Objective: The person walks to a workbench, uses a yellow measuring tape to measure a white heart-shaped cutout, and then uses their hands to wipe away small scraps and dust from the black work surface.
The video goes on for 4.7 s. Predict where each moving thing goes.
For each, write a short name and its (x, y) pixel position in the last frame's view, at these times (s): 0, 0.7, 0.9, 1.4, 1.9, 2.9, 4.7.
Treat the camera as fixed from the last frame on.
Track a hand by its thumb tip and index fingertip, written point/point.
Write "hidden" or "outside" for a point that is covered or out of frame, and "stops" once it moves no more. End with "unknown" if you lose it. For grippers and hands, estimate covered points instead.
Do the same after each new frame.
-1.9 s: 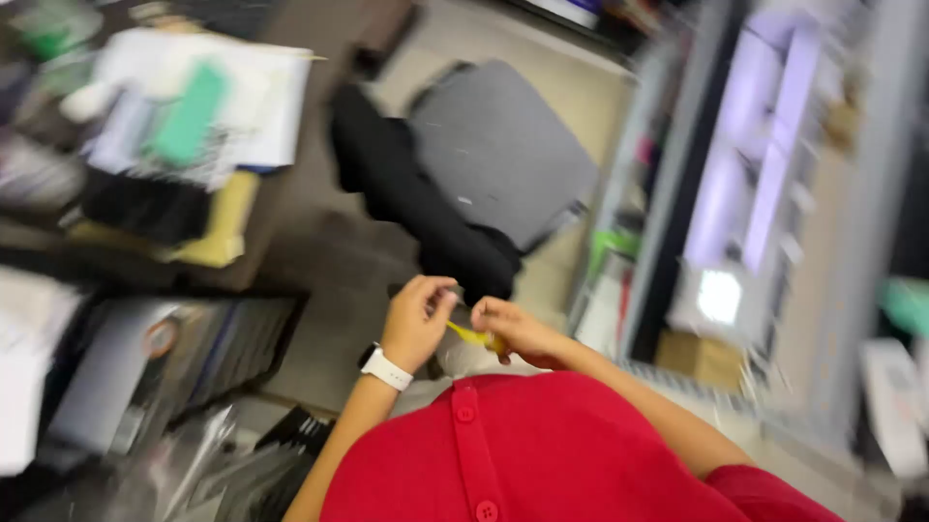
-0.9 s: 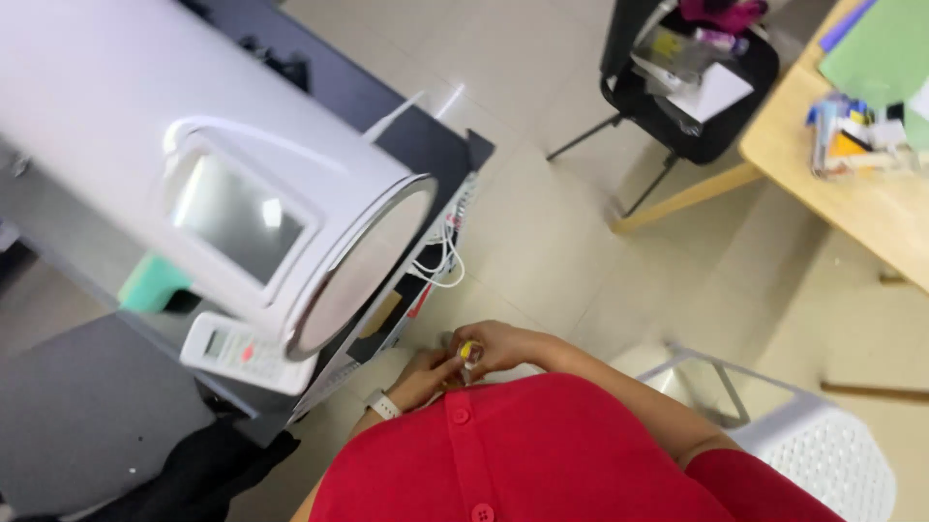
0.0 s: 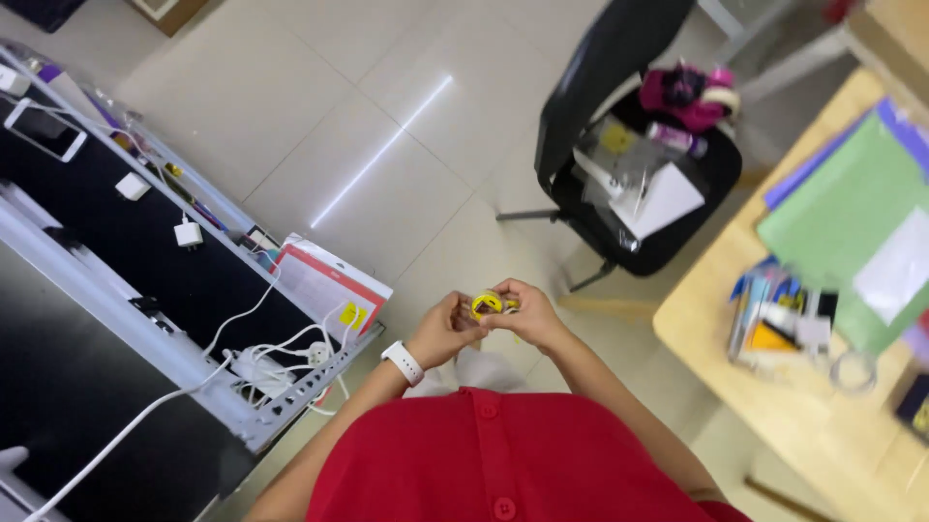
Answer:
yellow measuring tape: (489, 304) (391, 34) outside outside outside outside outside
left hand: (487, 326)/(472, 304) (380, 25)/(379, 20) outside outside outside outside outside
right hand: (480, 319)/(488, 293) (385, 64)/(384, 57) outside outside outside outside unknown

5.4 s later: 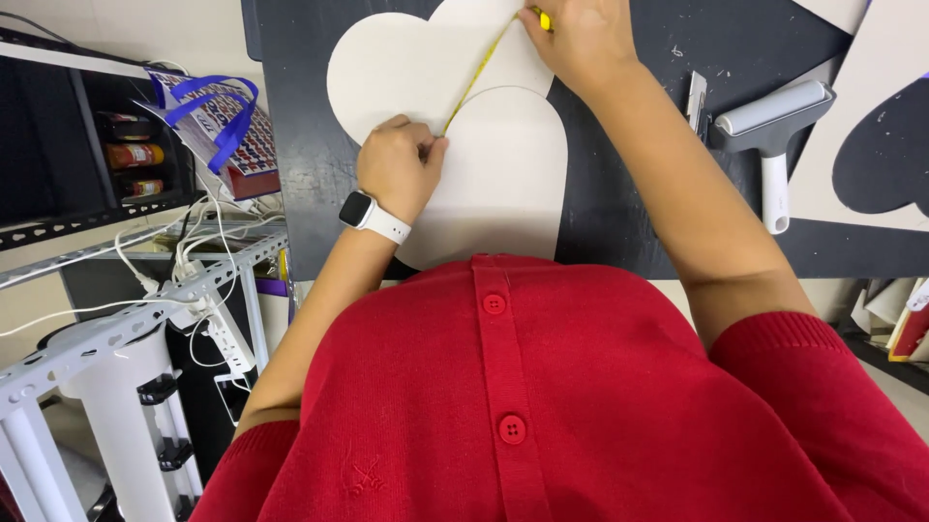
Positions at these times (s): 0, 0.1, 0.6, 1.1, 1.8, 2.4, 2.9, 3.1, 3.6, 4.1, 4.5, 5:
yellow measuring tape: (541, 20) (547, 29) (573, 91) (579, 122) (573, 127) (601, 213) (662, 154) (671, 120) (680, 142) (607, 229) (591, 235) (599, 135)
white heart-shaped cutout: (486, 188) (486, 188) (486, 188) (491, 190) (487, 188) (490, 187) (496, 205) (490, 206) (492, 199) (495, 201) (497, 211) (504, 222)
left hand: (441, 143)/(425, 160) (443, 147)/(427, 163) (444, 147)/(431, 163) (443, 149)/(429, 163) (440, 151)/(429, 164) (440, 156)/(428, 159) (435, 155)/(425, 166) (432, 157)/(423, 170) (436, 157)/(425, 169) (436, 161)/(426, 166) (432, 164)/(422, 168) (438, 166)/(427, 180)
right hand: (526, 7)/(535, 12) (532, 19)/(545, 25) (560, 74)/(565, 76) (572, 105)/(567, 88) (563, 109)/(561, 90) (588, 202)/(592, 168) (652, 131)/(650, 128) (660, 97)/(660, 94) (670, 118)/(668, 110) (589, 212)/(596, 190) (567, 224)/(574, 196) (613, 131)/(599, 110)

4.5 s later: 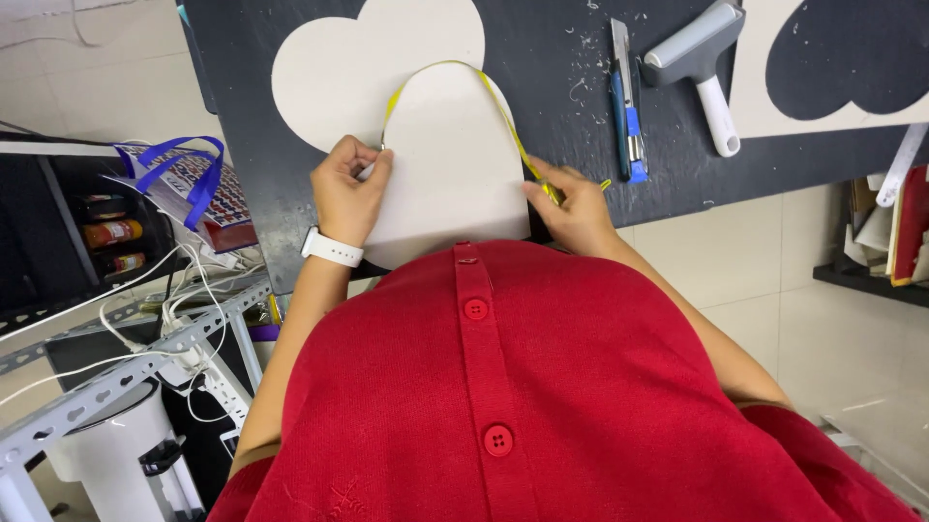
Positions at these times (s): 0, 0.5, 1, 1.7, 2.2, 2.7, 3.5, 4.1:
yellow measuring tape: (550, 191) (531, 89) (494, 28) (475, 13) (502, 27) (531, 100) (555, 209) (553, 237)
left hand: (384, 156)/(375, 160) (389, 153)/(380, 167) (399, 147)/(389, 156) (399, 143)/(387, 158) (401, 145)/(389, 159) (402, 147)/(388, 162) (397, 148)/(387, 152) (383, 158)/(374, 164)
right hand: (526, 187)/(526, 160) (544, 84)/(527, 68) (461, 10)/(452, 17) outside/(429, 3) (469, 6)/(454, 22) (503, 76)/(481, 62) (552, 188)/(539, 155) (540, 206)/(526, 196)

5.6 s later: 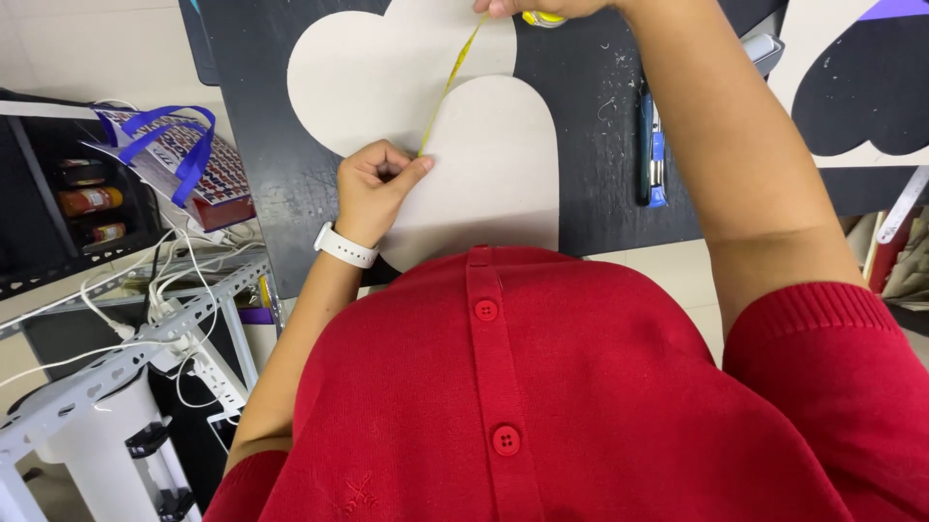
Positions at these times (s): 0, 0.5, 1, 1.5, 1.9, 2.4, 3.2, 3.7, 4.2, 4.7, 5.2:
yellow measuring tape: (543, 17) (436, 37) (560, 38) (568, 104) (570, 111) (565, 121) (591, 194) (619, 158) (590, 188) (575, 130) (496, 3)
left hand: (427, 159)/(411, 169) (428, 155)/(419, 142) (434, 153)/(430, 145) (435, 154)/(431, 145) (436, 153)/(433, 146) (434, 151)/(436, 150) (433, 150)/(434, 145) (427, 154)/(432, 148) (425, 155)/(425, 146) stops

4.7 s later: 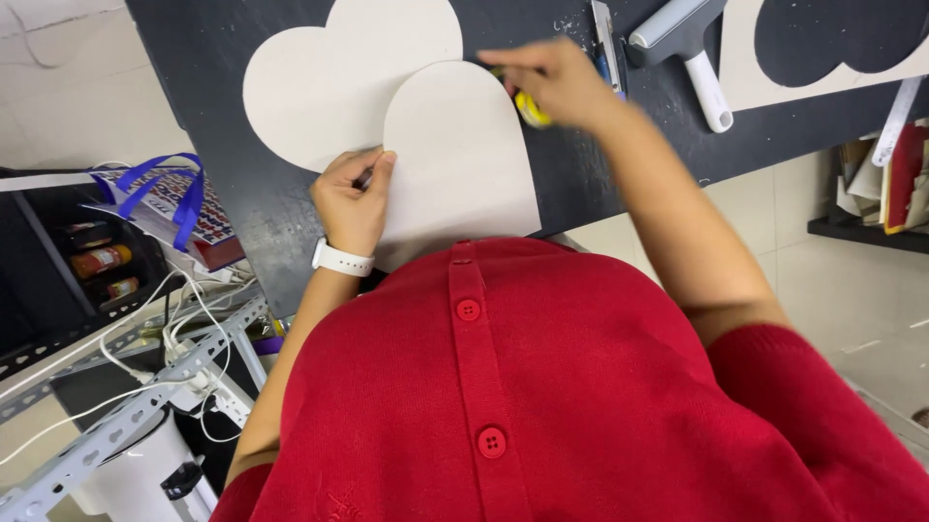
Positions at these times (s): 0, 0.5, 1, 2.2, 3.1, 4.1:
yellow measuring tape: (531, 107) outside (508, 29) (515, 91) stops
left hand: (388, 156)/(387, 150) (397, 155)/(385, 155) (395, 153)/(386, 160) (393, 150)/(393, 134) (405, 151)/(409, 124) (403, 145)/(408, 100)
right hand: (513, 73)/(486, 57) (399, 4)/(410, 10) (460, 35)/(444, 35) (465, 75)/(460, 60) stops

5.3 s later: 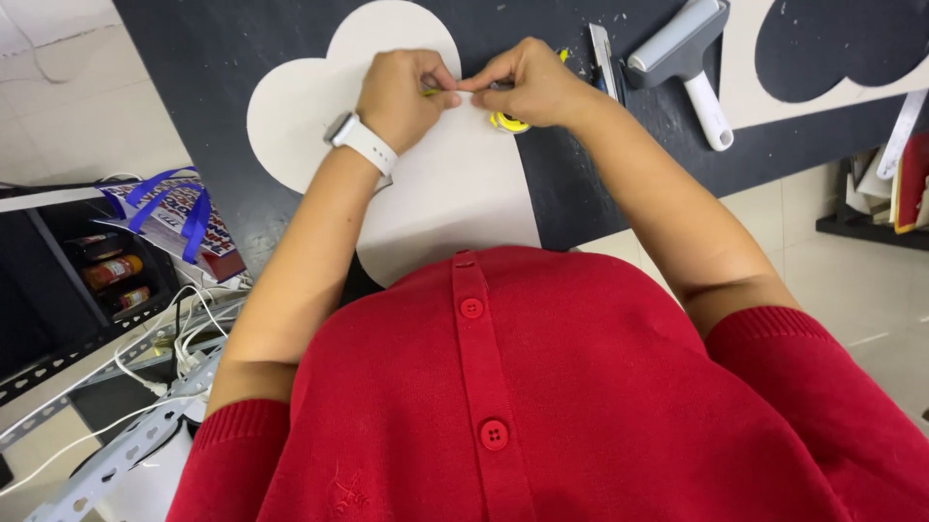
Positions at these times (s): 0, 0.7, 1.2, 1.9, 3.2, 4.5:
yellow measuring tape: (509, 120) (552, 161) (586, 137) (557, 108) (490, 90) (567, 156)
white heart-shaped cutout: (449, 188) (450, 192) (453, 195) (466, 173) (454, 165) (452, 166)
left hand: (460, 95)/(454, 91) (455, 95)/(446, 99) (456, 89)/(444, 90) (407, 67)/(397, 74) (394, 75)/(392, 78) (409, 66)/(402, 74)
right hand: (475, 99)/(456, 88) (524, 133)/(507, 111) (561, 104)/(554, 128) (534, 67)/(502, 62) (442, 69)/(425, 60) (535, 132)/(518, 115)

